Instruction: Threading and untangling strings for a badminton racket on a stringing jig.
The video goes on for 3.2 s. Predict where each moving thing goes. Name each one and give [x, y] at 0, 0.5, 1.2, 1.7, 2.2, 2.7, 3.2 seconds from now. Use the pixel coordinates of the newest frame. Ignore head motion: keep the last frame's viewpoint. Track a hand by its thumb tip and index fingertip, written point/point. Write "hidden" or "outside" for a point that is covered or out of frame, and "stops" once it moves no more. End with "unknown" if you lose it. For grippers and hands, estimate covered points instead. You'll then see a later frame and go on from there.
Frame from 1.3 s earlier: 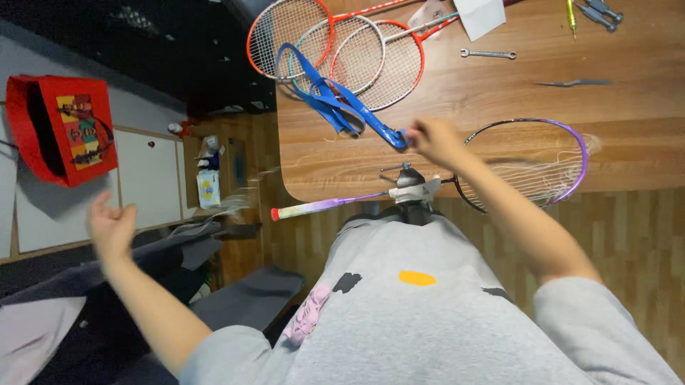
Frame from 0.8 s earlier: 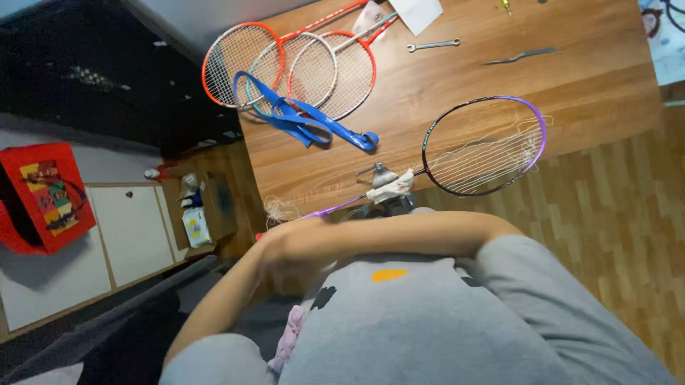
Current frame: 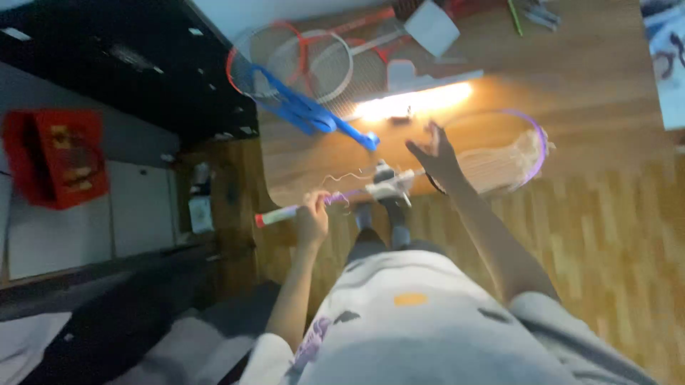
white LED light bar: [415, 94] [415, 94] [422, 120] [477, 87] [480, 83] stops
phone in white case: [401, 86] [401, 86] [401, 86] [401, 86] [400, 88] [409, 75] [518, 39]
loose white racket string: [340, 179] [339, 188] [335, 197] [333, 205] stops
left hand: [322, 198]/[327, 198] [324, 192]/[328, 195] [326, 195]/[329, 203] [326, 199]/[329, 209] stops
right hand: [410, 147]/[428, 127] [397, 180]/[398, 168] [424, 127]/[432, 111] [472, 92]/[481, 81] [427, 91]/[444, 69] [404, 105]/[427, 94] [507, 64]/[528, 42]

